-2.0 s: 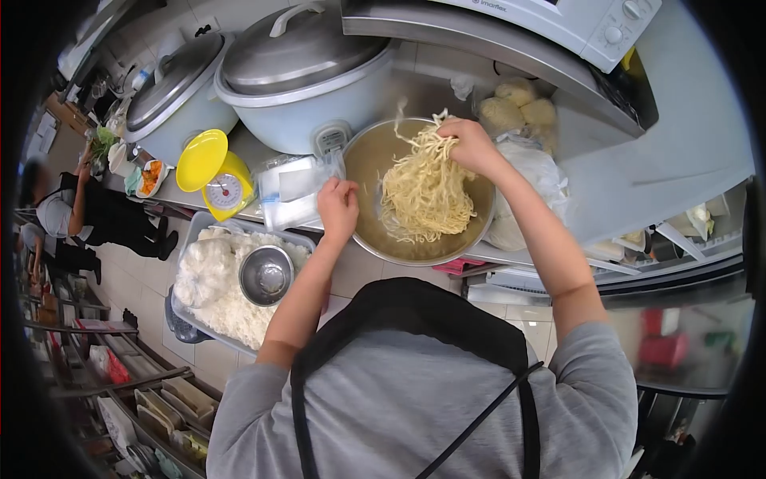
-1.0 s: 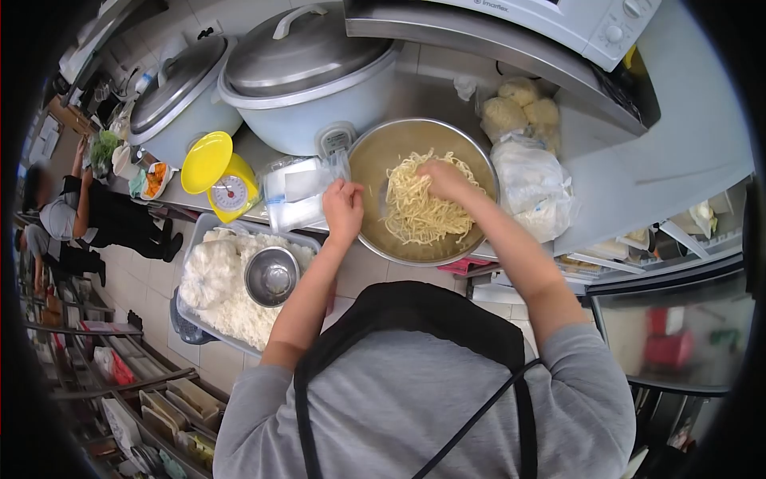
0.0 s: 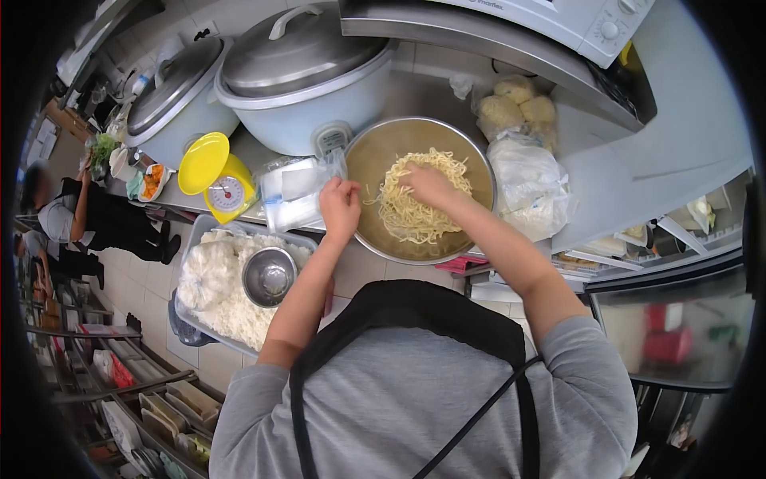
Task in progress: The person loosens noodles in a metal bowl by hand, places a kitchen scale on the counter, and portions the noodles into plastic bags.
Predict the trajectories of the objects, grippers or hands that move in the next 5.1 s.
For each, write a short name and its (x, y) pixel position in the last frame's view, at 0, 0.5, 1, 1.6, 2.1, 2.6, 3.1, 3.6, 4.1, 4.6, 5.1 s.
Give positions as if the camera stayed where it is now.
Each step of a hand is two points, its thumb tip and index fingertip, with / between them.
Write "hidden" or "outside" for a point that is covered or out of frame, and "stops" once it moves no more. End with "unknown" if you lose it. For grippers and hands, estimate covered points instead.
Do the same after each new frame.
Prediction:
yellow noodles: (423, 199) (436, 178) (422, 194) (419, 196) (427, 170) (456, 146) (421, 201) (444, 181) (459, 180) (458, 220) (458, 220)
clear plastic bag: (329, 165) (331, 165) (330, 165) (330, 165) (329, 165) (326, 160) (350, 133) (345, 119) (404, 108) (408, 116) (406, 116)
left hand: (353, 193)/(356, 190) (353, 192)/(356, 190) (352, 192)/(355, 190) (352, 192)/(355, 190) (353, 192)/(355, 190) (332, 184)/(335, 176) (342, 169)/(357, 157) (356, 142)/(366, 126) (426, 118)/(434, 115) (420, 128)/(422, 122) (449, 159)/(452, 153)
right hand: (415, 194)/(405, 180) (443, 127)/(436, 113) (442, 183)/(437, 167) (425, 180)/(415, 156) (423, 119)/(432, 85) outside (414, 205)/(405, 164) (449, 162)/(450, 136) (442, 143)/(430, 139) (401, 127)/(397, 120) (391, 129)/(385, 121)

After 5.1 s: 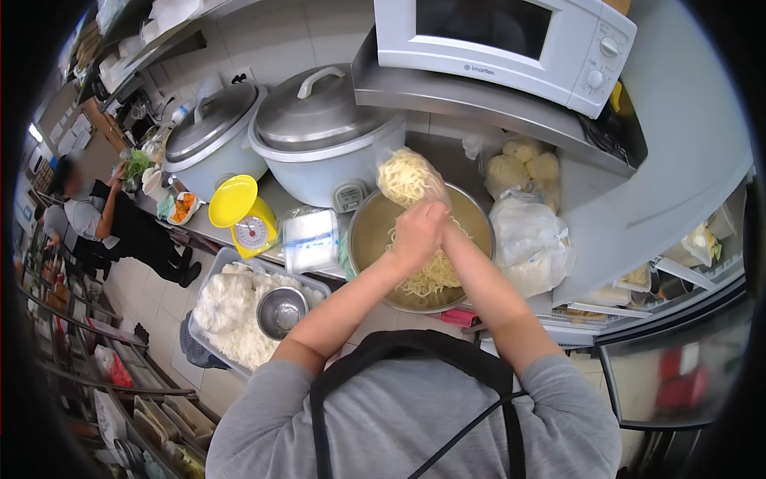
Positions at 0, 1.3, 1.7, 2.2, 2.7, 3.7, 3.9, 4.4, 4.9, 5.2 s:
yellow noodles: (429, 273) (422, 262) (414, 262) (407, 245) (431, 253) (426, 263) (433, 256) (424, 258) stops
clear plastic bag: (408, 178) (389, 258) (387, 261) (388, 254) (384, 252) stops
left hand: (441, 217)/(443, 212) (359, 248)/(368, 242) (381, 251)/(379, 230) (378, 245)/(376, 223) (363, 240)/(358, 217) (367, 237)/(366, 216) (360, 234)/(358, 214) (366, 243)/(366, 216) stops
right hand: (398, 190)/(393, 182) (415, 253)/(402, 224) (406, 235)/(395, 225) (440, 158)/(427, 145) (406, 255)/(410, 236) (417, 248)/(417, 228) (404, 250)/(410, 238) (366, 218)/(364, 212) (383, 232)/(376, 228) (404, 219)/(399, 216)

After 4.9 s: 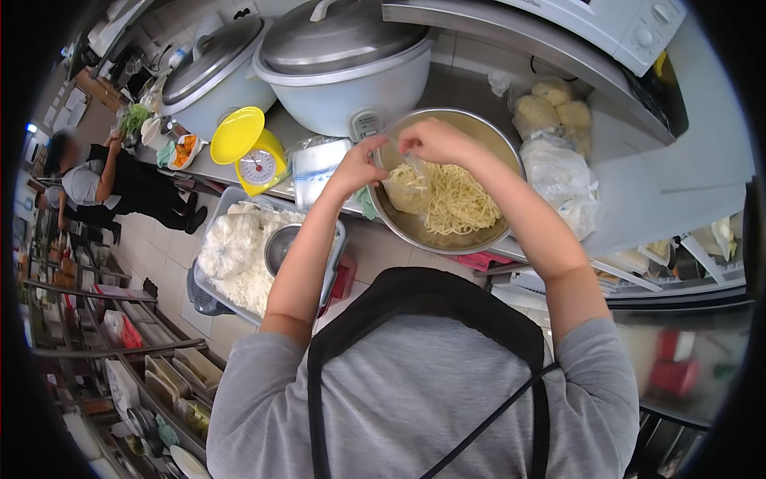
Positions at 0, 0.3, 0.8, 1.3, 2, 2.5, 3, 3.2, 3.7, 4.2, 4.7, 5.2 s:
clear plastic bag: (406, 183) (408, 181) (409, 182) (365, 146) (222, 125) (224, 127) (223, 126) (226, 124) (321, 116) (420, 192) (422, 189) (473, 97)
left hand: (386, 175)/(387, 140) (385, 177)/(388, 140) (389, 183)/(392, 143) (333, 116)/(331, 112) (197, 106)/(198, 106) (200, 101)/(191, 101) (203, 94)/(193, 97) (202, 110)/(204, 109) (270, 85)/(286, 71) (394, 185)/(406, 168) (407, 186)/(407, 173) (475, 57)/(474, 57)
right hand: (410, 162)/(402, 157) (434, 149)/(428, 145) (446, 49)/(438, 43) (471, 181)/(474, 170) (467, 188)/(469, 178) (467, 187)/(469, 177) (465, 184)/(470, 173) (462, 193)/(465, 182) (502, 103)/(501, 99) (480, 62)/(477, 59) (456, 159)/(453, 146) (473, 215)/(474, 210)

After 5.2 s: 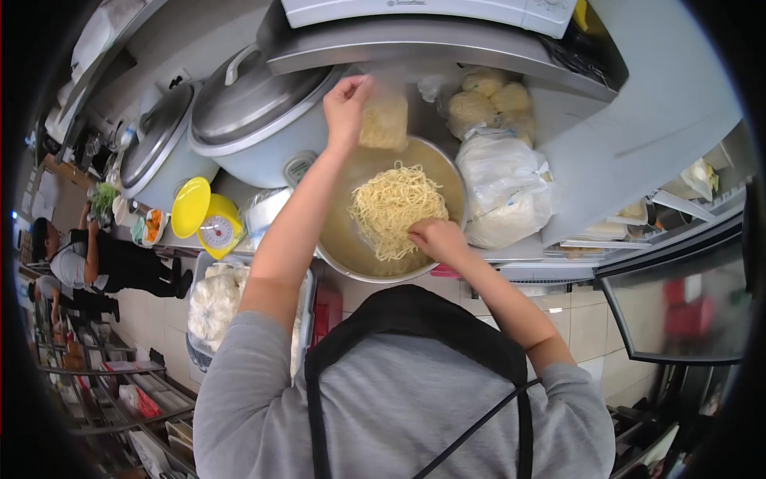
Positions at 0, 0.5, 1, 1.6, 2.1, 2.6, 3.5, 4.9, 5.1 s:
yellow noodles: (397, 210) (397, 210) (397, 210) (397, 210) (397, 210) (397, 210) (393, 197) (386, 191) (383, 195)
clear plastic bag: (383, 121) (436, 122) stops
clear plastic bag: hidden hidden (272, 222) (256, 227) (228, 206) (317, 217) (271, 229) (275, 228) (272, 234)
left hand: (370, 82)/(371, 81) (415, 114)/(416, 111) (296, 219)/(288, 219) (243, 224)/(243, 227) (262, 230)/(253, 229) (323, 236)/(315, 232) (274, 247)/(266, 241) stops
right hand: (413, 238)/(414, 232) (413, 240)/(412, 233) (410, 242)/(417, 239) (406, 233)/(410, 230) (330, 241)/(332, 233) (371, 199)/(379, 198) (387, 170)/(397, 149) (363, 132)/(376, 127) (384, 190)/(389, 160)

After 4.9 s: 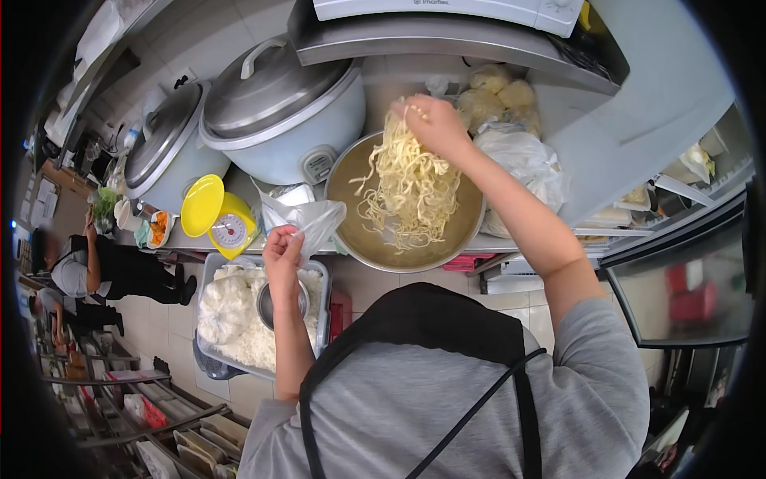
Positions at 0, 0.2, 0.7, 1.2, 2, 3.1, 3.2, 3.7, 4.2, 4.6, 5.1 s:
yellow noodles: (413, 180) (405, 186) (413, 204) (408, 186) (412, 199) (413, 207) (411, 205) (410, 208) (409, 196) (412, 208) (413, 206)
right hand: (396, 120)/(405, 117) (409, 180)/(413, 151) (401, 220)/(386, 203) (400, 119)/(404, 103) (387, 204)/(376, 189) (432, 191)/(424, 181) (423, 178)/(416, 165) (431, 192)/(417, 182) (411, 147)/(405, 138) (430, 186)/(421, 173) (422, 166)/(422, 156)

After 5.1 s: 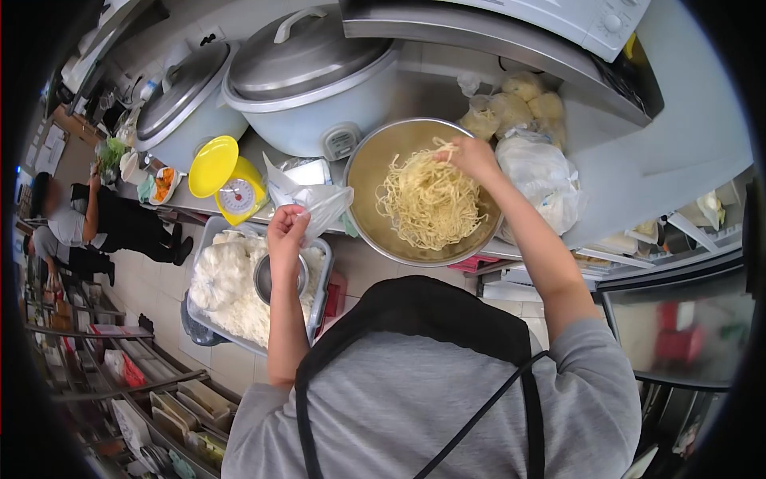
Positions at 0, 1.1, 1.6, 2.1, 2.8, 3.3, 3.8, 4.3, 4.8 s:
clear plastic bag: (311, 200) (303, 209) (329, 198) (319, 201) (316, 205) (318, 202) (306, 205) (309, 199) (309, 199)
left hand: (306, 213)/(302, 211) (298, 222)/(294, 219) (321, 209)/(317, 207) (316, 217)/(312, 215) (313, 218)/(309, 217) (315, 216)/(311, 214) (303, 217)/(300, 215) (305, 212)/(302, 211) (304, 210)/(301, 208)
right hand: (448, 160)/(449, 150) (424, 160)/(424, 156) (446, 159)/(435, 150) (458, 168)/(444, 155) (457, 137)/(450, 127) (411, 186)/(393, 171) (447, 117)/(435, 106) (463, 80)/(453, 76) (448, 91)/(452, 92)

